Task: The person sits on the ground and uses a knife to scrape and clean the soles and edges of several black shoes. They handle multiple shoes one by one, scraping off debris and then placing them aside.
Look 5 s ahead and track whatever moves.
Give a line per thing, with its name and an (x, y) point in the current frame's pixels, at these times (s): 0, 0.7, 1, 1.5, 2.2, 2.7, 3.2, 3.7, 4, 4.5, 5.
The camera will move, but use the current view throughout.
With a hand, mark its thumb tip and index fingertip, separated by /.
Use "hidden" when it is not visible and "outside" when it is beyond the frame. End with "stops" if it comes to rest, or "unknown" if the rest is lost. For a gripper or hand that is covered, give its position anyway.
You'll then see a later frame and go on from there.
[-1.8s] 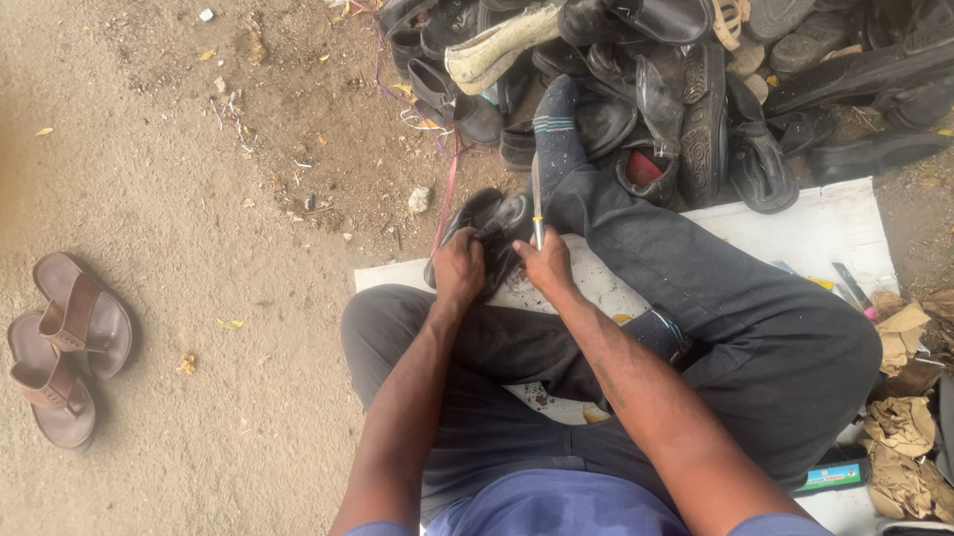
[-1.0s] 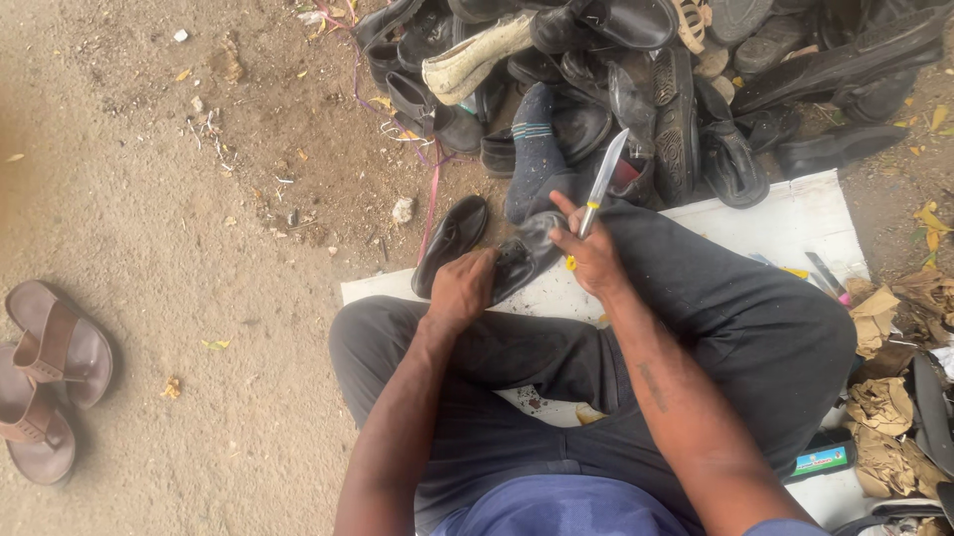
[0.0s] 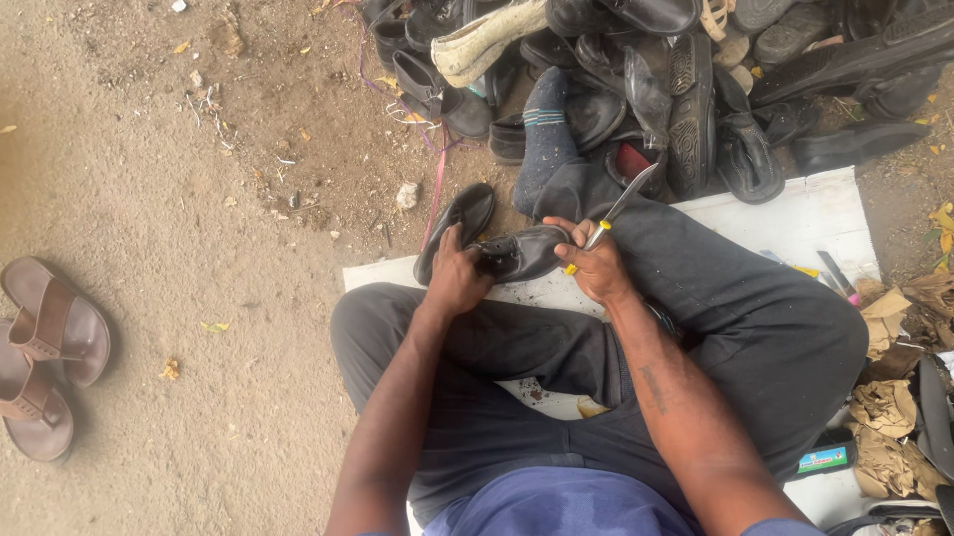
knife with yellow-trimmed handle: (608, 220) (604, 221) (599, 221) (550, 219) (494, 240) (519, 243) (565, 216) (569, 227) (555, 239) (550, 244) (562, 232)
black lace-up shoe: (514, 256) (511, 258) (507, 258) (503, 246) (503, 268) (491, 272) (518, 289) stops
black lace-up shoe: (459, 225) (459, 225) (459, 225) (459, 225) (459, 225) (453, 219) (495, 244) (498, 270) (487, 275) (482, 276) (492, 255)
left hand: (487, 281)/(477, 257) (468, 272)/(471, 255) (472, 281)/(463, 268) (468, 271)/(474, 262) (489, 294)/(487, 290) (434, 240)/(425, 235) (482, 272)/(469, 258) (493, 284)/(491, 271) (492, 287)/(470, 279) (477, 287)/(454, 293) (484, 264)/(473, 260)
right hand: (560, 249)/(582, 245) (558, 250)/(575, 243) (556, 251)/(571, 242) (552, 242)/(561, 230) (508, 292)/(512, 261) (525, 288)/(521, 262) (530, 265)/(527, 208) (534, 290)/(522, 245) (523, 298)/(511, 249) (526, 260)/(514, 244) (530, 239)/(524, 241)

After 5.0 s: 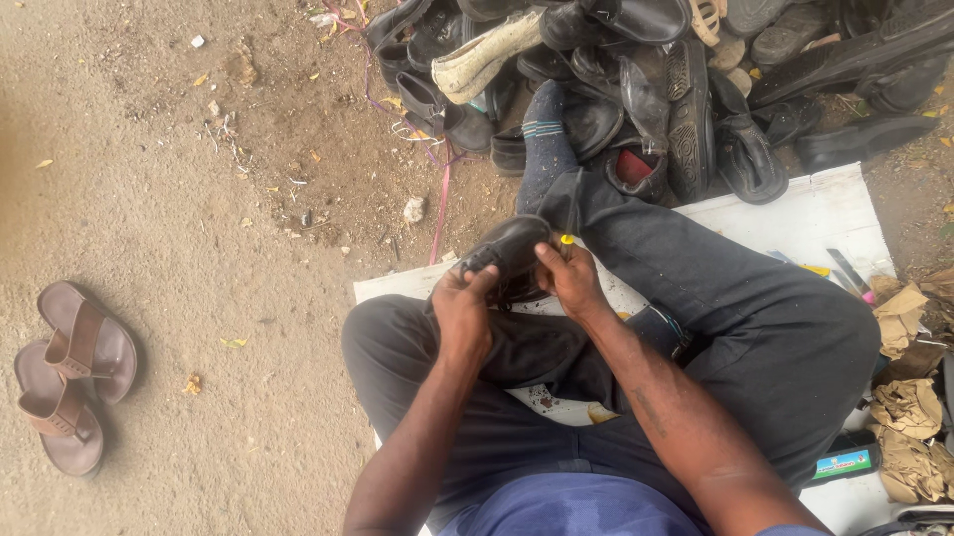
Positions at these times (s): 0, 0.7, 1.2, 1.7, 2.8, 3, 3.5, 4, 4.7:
knife with yellow-trimmed handle: (568, 235) (646, 206) (647, 207) (586, 240) (923, 39) (765, 121) (801, 117) (802, 166) (480, 178)
black lace-up shoe: (519, 292) (519, 292) (517, 261) (515, 233) hidden hidden hidden hidden hidden
black lace-up shoe: (496, 259) (583, 226) (582, 227) (553, 248) hidden hidden hidden hidden hidden
black strap shoe: (747, 147) (747, 147) (747, 147) (747, 147) (747, 147) (747, 147) (769, 151) (718, 153) (454, 213)
black buckle shoe: hidden hidden hidden hidden hidden hidden hidden (641, 147) (484, 228)
left hand: (491, 269)/(480, 265) (507, 270)/(489, 243) (504, 298)/(479, 269) (517, 270)/(505, 261) (497, 262)/(494, 249) (504, 264)/(502, 252) (508, 264)/(505, 257) (516, 262)/(506, 245) (481, 229)/(463, 222)
right hand: (536, 243)/(530, 245) (609, 215)/(604, 201) (612, 216)/(605, 214) (577, 246)/(566, 255) (856, 68)/(864, 63) (750, 155)/(787, 142) (783, 161)/(823, 154) (755, 209)/(778, 185) (500, 206)/(500, 178)

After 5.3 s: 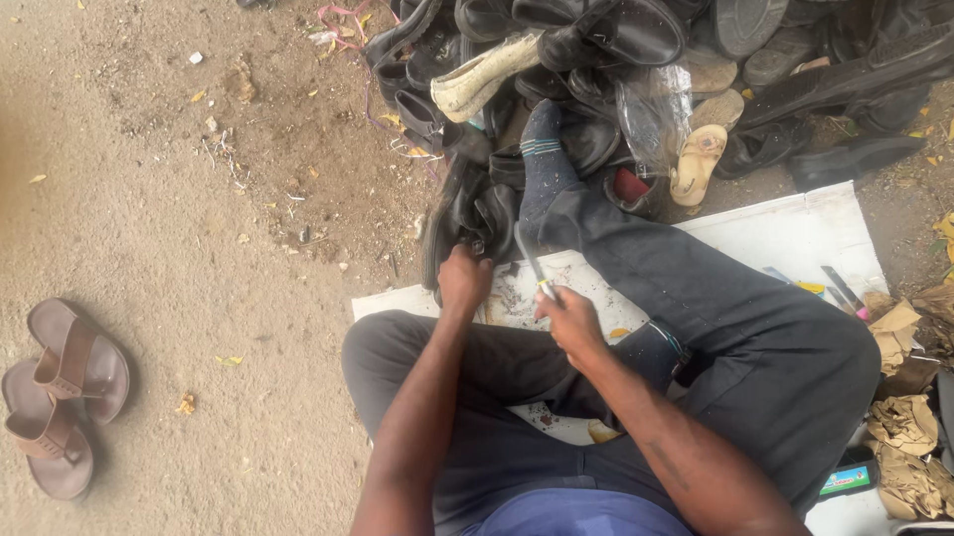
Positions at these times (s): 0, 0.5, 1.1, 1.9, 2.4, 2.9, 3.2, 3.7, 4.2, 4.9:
knife with yellow-trimmed handle: (538, 274) (549, 300) (516, 266) (512, 266) (501, 266) (545, 259) (573, 271) (566, 268) (548, 291) (532, 279)
black strap shoe: (452, 223) (472, 204) (471, 256) (469, 254) (469, 251) (404, 223) stops
black buckle shoe: (493, 220) (494, 288) (494, 288) (494, 288) (494, 288) (494, 288) (502, 275) (504, 286) (501, 269) (488, 262)
left hand: (481, 260)/(470, 257) (474, 232)/(475, 228) (487, 251)/(487, 250) (491, 253)/(489, 257) (492, 258)/(489, 257) (399, 214)/(401, 210) (496, 246)/(481, 249) (503, 277)/(502, 259) (500, 255)/(498, 249) (505, 269)/(496, 264)
right hand: (539, 299)/(537, 302) (544, 317)/(540, 321) (528, 296)/(532, 270) (518, 304)/(526, 277) (504, 289)/(507, 263) (550, 296)/(554, 265) (575, 309)/(575, 283) (572, 308)/(571, 280) (560, 317)/(564, 297) (548, 305)/(548, 283)

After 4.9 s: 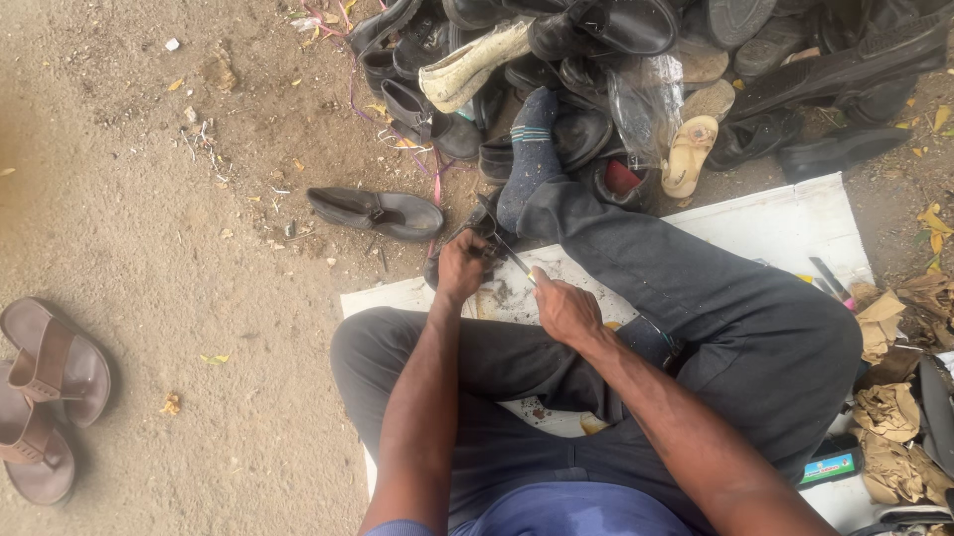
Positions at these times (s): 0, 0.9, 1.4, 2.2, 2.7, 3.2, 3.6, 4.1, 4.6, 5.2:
knife with yellow-trimmed handle: (520, 264) (511, 264) (499, 284) (538, 282) (523, 253) (548, 301) (562, 313) (561, 335) (548, 329) (538, 315)
black buckle shoe: (468, 241) (471, 241) (478, 237) (496, 239) (533, 252) (537, 251) (550, 253) (560, 246) (560, 251) (569, 246)
left hand: (493, 255)/(484, 250) (492, 249)/(483, 239) (488, 245)/(477, 235) (490, 258)/(486, 257) (526, 269)/(527, 268) (541, 258)/(541, 261) (552, 258)/(555, 258) (541, 250)/(543, 247) (539, 252)/(542, 250) (548, 264)/(556, 256)
right hand: (536, 289)/(536, 267) (518, 276)/(511, 284) (504, 297)/(502, 296) (545, 305)/(541, 311) (540, 293)/(535, 285) (541, 315)/(541, 306) (560, 332)/(567, 317) (556, 369)/(561, 352) (543, 350)/(538, 356) (533, 328)/(528, 336)

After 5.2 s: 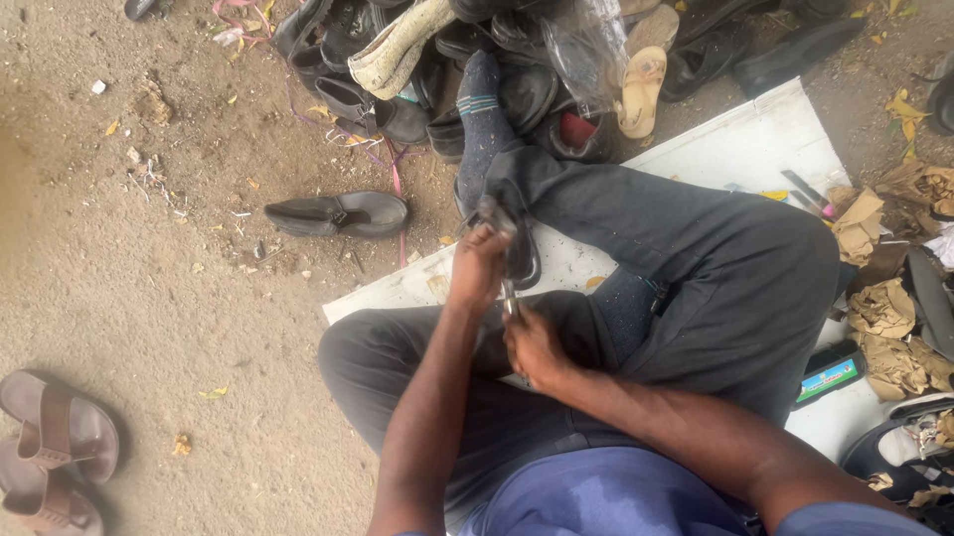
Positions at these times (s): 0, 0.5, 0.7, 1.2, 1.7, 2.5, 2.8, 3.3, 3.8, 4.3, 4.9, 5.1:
knife with yellow-trimmed handle: (510, 298) (552, 304) (537, 260) (524, 263) (503, 265) (521, 267) (525, 261) (513, 264) (509, 286) (505, 320) (524, 302) (529, 289)
black buckle shoe: (510, 235) (493, 238) (447, 256) (446, 266) (444, 260) (453, 246) (464, 235) (462, 237) (457, 240) (460, 236) (476, 234) (484, 236)
left hand: (510, 245)/(516, 236) (517, 275)/(524, 270) (507, 238)/(507, 232) (499, 229)/(492, 224) (477, 218)/(474, 217) (472, 211)/(458, 212) (490, 237)/(482, 231) (474, 236)/(474, 231) (459, 233)/(457, 231) (466, 247)/(442, 232) (497, 267)/(482, 263) (509, 261)/(495, 261)
right hand: (507, 312)/(504, 320) (556, 325)/(553, 321) (537, 274)/(544, 275) (530, 278)/(525, 276) (500, 274)/(503, 280) (524, 289)/(530, 287) (533, 279)/(534, 265) (522, 279)/(520, 270) (513, 297)/(516, 291) (522, 338)/(514, 332) (535, 320)/(535, 324) (530, 298)/(538, 311)

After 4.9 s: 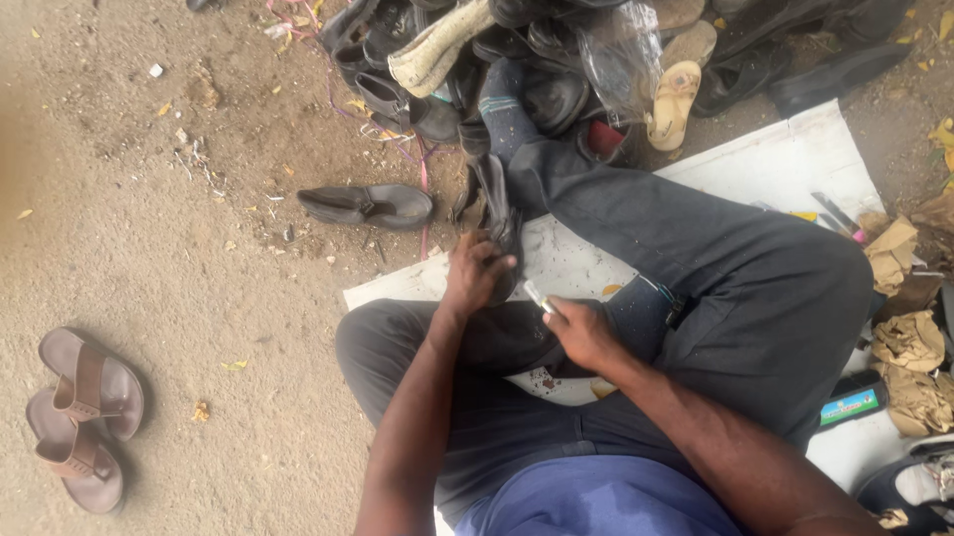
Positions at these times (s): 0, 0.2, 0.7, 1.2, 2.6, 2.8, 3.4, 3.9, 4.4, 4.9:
knife with yellow-trimmed handle: (538, 298) (544, 285) (541, 302) (525, 331) (510, 273) (516, 278) (506, 267) (566, 265) (525, 270) (520, 282)
black buckle shoe: (495, 226) (503, 229) (512, 230) (518, 230) (510, 249) (505, 250) (505, 248) (505, 257) stops
black leather shoe upper: hidden hidden hidden hidden (433, 253) (433, 262) (414, 296) (318, 313) (433, 217) (414, 178)
left hand: (513, 261)/(499, 256) (525, 256)/(512, 255) (524, 246)/(519, 258) (494, 232)/(507, 235) (466, 275)/(457, 274) (472, 282)/(464, 290) (469, 301)/(460, 315) (392, 296)/(384, 295) (461, 242)/(455, 226) (460, 186)/(409, 162)
right hand: (547, 316)/(548, 321) (544, 294)/(551, 307) (545, 316)/(538, 315) (517, 360)/(518, 360) (513, 283)/(507, 262) (521, 290)/(509, 273) (528, 282)/(519, 263) (593, 286)/(580, 268) (543, 287)/(530, 266) (540, 299)/(531, 277)

